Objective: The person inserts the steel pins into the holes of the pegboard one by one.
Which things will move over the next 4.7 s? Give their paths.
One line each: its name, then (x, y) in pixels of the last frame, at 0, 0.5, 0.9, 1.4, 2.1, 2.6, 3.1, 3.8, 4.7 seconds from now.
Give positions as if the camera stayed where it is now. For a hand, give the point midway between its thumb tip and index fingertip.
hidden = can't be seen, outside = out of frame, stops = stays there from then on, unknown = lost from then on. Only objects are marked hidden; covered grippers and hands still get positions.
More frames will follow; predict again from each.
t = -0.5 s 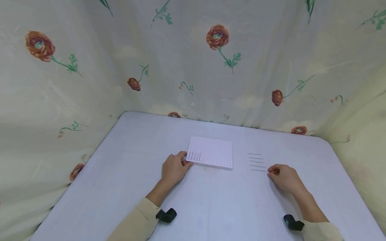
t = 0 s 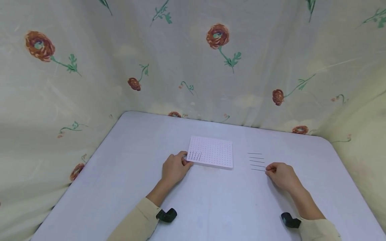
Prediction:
right hand: (266, 169) (263, 169) (264, 169) (264, 170) (263, 163) (263, 158) (263, 158) (259, 155) (238, 147)

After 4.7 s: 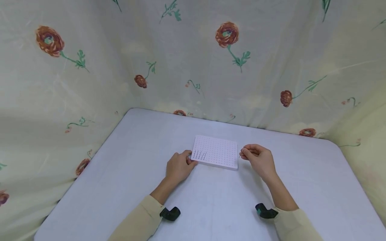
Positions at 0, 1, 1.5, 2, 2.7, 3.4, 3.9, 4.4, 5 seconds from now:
right hand: (244, 148) (217, 146) (212, 151) (211, 153) (211, 156) (214, 154) (218, 153) (231, 152) (251, 154)

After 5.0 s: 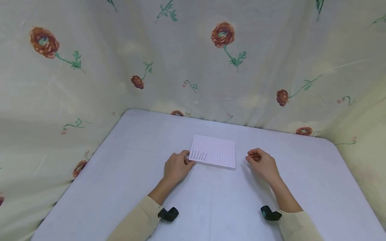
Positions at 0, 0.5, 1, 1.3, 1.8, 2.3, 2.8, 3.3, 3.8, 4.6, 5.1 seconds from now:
right hand: (248, 153) (263, 158) (272, 163) (274, 166) (272, 168) (270, 167) (265, 165) (265, 166) (265, 167) (267, 158) (267, 155)

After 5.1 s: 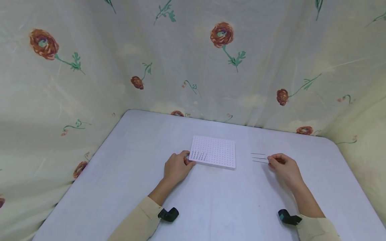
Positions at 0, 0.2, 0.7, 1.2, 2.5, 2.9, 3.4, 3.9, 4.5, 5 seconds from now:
thin steel pin: hidden hidden hidden hidden (216, 153) (209, 157) stops
right hand: (267, 155) (265, 156) (263, 154) (259, 150) (222, 145) (215, 152) (214, 153) (212, 155) (212, 155) (223, 151)

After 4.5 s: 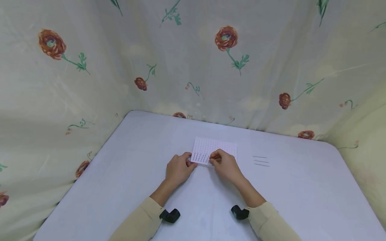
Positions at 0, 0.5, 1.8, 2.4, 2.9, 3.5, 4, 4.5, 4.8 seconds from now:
right hand: (214, 157) (225, 153) (272, 161) (275, 167) (273, 167) (267, 164) stops

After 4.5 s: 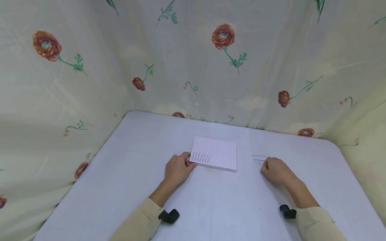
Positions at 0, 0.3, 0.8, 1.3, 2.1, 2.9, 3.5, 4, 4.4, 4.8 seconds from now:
thin steel pin: hidden hidden hidden (260, 153) hidden hidden hidden (215, 154) (212, 159) (211, 160)
right hand: (265, 165) (266, 163) (266, 156) (265, 153) (265, 151) (252, 144) (232, 144) (221, 147) (216, 152) (215, 154)

